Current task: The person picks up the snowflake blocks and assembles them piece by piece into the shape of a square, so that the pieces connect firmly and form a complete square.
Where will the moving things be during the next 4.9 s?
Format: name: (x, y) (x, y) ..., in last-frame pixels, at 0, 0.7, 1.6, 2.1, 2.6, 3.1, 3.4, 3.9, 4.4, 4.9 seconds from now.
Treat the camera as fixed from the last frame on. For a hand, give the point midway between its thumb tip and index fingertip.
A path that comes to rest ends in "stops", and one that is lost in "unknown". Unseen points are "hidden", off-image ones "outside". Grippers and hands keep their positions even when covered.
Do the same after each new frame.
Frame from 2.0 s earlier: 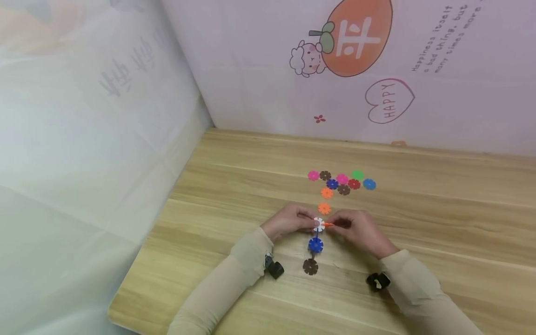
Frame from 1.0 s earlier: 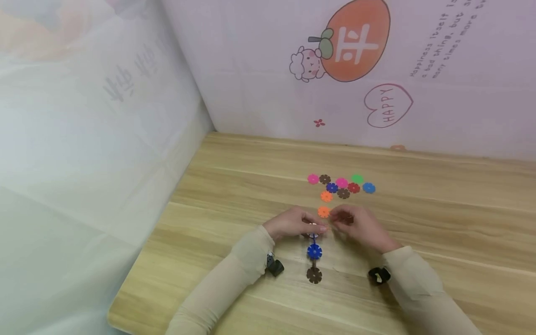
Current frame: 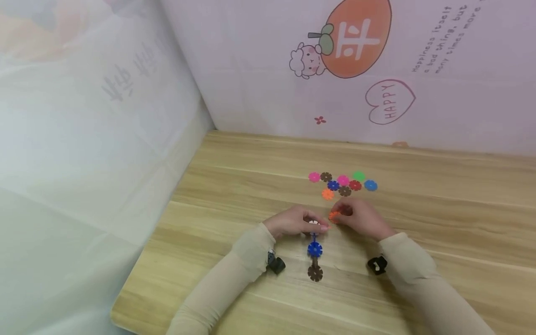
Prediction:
chain of connected snowflake blocks: (315, 249) (315, 251) (316, 252) (321, 254) (319, 255) (317, 256) (317, 252) (320, 250) (326, 250) (326, 252)
orange snowflake block: (334, 216) (337, 228) (334, 229) (333, 227) (329, 227) (321, 227) (317, 223) (311, 221) (314, 223) (316, 225)
light blue snowflake block: (371, 185) (371, 185) (371, 185) (371, 185) (371, 185) (371, 185) (371, 185) (369, 184) (371, 201) (336, 212)
left hand: (333, 229) (334, 230) (333, 231) (334, 230) (333, 226) (326, 225) (322, 223) (314, 223) (319, 225) (321, 226)
right hand: (337, 216) (343, 226) (339, 226) (338, 223) (336, 224) (363, 204) (381, 187) (371, 183) (370, 203) (342, 211)

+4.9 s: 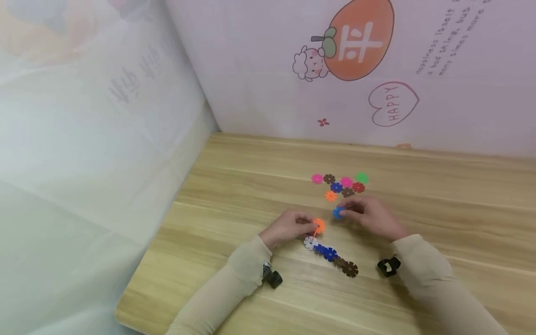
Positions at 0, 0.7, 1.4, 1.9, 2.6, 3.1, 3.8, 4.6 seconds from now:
chain of connected snowflake blocks: (328, 253) (329, 254) (328, 255) (322, 256) (321, 259) (318, 260) stops
light blue snowflake block: (338, 213) (325, 217) (324, 219) (323, 220) (321, 219) stops
left hand: (324, 227) (325, 228) (325, 228) (324, 229) (323, 230) (323, 226) (324, 215) (323, 221)
right hand: (345, 212) (333, 217) (331, 217) (330, 220) (328, 218) (347, 209) (356, 196) (350, 196)

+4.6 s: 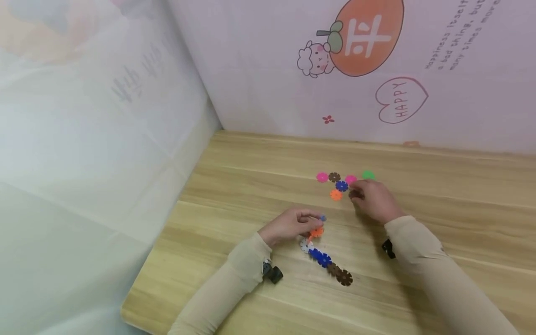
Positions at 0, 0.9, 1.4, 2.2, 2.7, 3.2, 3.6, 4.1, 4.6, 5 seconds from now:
chain of connected snowflake blocks: (322, 259) (331, 264) (334, 265) (334, 266) (335, 268) (337, 272) stops
orange snowflake block: hidden (316, 248) (319, 250) (319, 251) (319, 253) (320, 258) stops
orange snowflake block: (317, 232) (320, 238) (323, 240) (323, 241) (321, 242) (323, 245) stops
light blue snowflake block: (323, 219) (324, 223) (326, 225) hidden hidden hidden (322, 235) stops
brown snowflake block: (353, 192) (344, 207) (332, 212) (325, 219) (324, 221) (327, 222) (325, 226) stops
orange snowflake block: (336, 195) (336, 195) (336, 195) (336, 195) (336, 195) (336, 195) (336, 195) (334, 195) (340, 211) (347, 222)
left hand: (329, 221) (333, 226) stops
right hand: (356, 195) (349, 208) (337, 211) (331, 219) (332, 218) (337, 216) (351, 201) (342, 195) (346, 211) (352, 224)

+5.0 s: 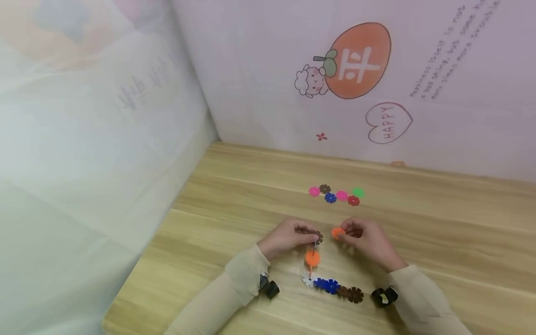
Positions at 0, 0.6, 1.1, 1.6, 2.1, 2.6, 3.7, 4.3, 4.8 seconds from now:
orange snowflake block: (338, 233) (331, 240) (329, 243) (327, 244) (329, 242) hidden hidden hidden hidden
red snowflake block: (353, 200) (353, 200) (353, 200) (353, 200) (353, 200) (353, 200) (347, 218) (343, 242) (338, 244)
left hand: (324, 239) (325, 240) (326, 242) (326, 243) (336, 243) stops
right hand: (342, 235) (338, 245) (337, 249) (336, 249) (337, 248) (354, 228) (352, 221) (349, 243) (345, 246)

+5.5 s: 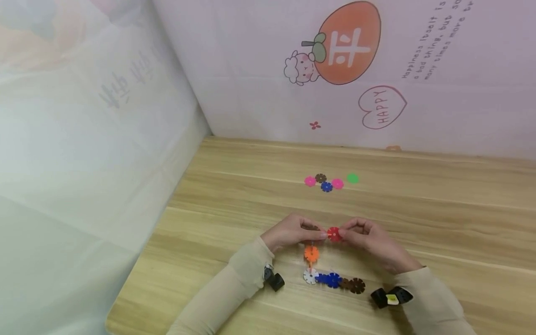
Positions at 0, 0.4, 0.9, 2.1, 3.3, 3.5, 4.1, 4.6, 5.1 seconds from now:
green snowflake block: (353, 179) (353, 179) (352, 178) (353, 227) (349, 239) (349, 240) (344, 240) stops
right hand: (345, 232) (361, 208) (358, 183) (358, 231) (355, 244) stops

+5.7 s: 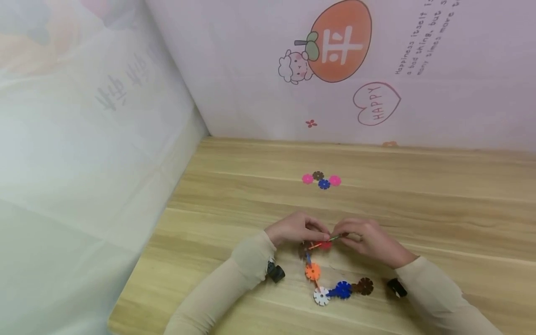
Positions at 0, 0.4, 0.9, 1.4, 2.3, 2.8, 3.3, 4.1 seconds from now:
chain of connected snowflake blocks: (332, 291) (334, 293) (334, 292) (334, 291) (338, 294) (340, 297) (342, 298) (346, 301)
orange snowflake block: (317, 285) (319, 286) (318, 285) (318, 285) (322, 289) (324, 292) (326, 294) (330, 299)
orange snowflake block: (312, 272) (313, 274) (313, 273) (313, 272) (315, 277) (317, 280) (319, 283) (322, 287)
light blue snowflake block: (308, 260) (308, 262) (308, 262) (306, 261) (309, 265) (310, 269) (312, 271) (314, 276)
brown snowflake block: (305, 250) (303, 251) (304, 251) (302, 250) (304, 256) (305, 260) (307, 262) (307, 267)
orange snowflake block: (314, 248) (313, 249) (312, 248) (311, 248) (313, 251) (315, 254) (316, 256) (317, 259)
pink snowflake block: (335, 181) (335, 181) (335, 181) (337, 179) (344, 225) (341, 234) (341, 235) (339, 237)
left hand: (334, 238) (334, 239) (336, 240) (337, 241) (339, 241) (339, 243) (338, 245) (335, 250)
right hand: (341, 240) (349, 219) (344, 179) (342, 180) (347, 226) (346, 234) (345, 234) (342, 236)

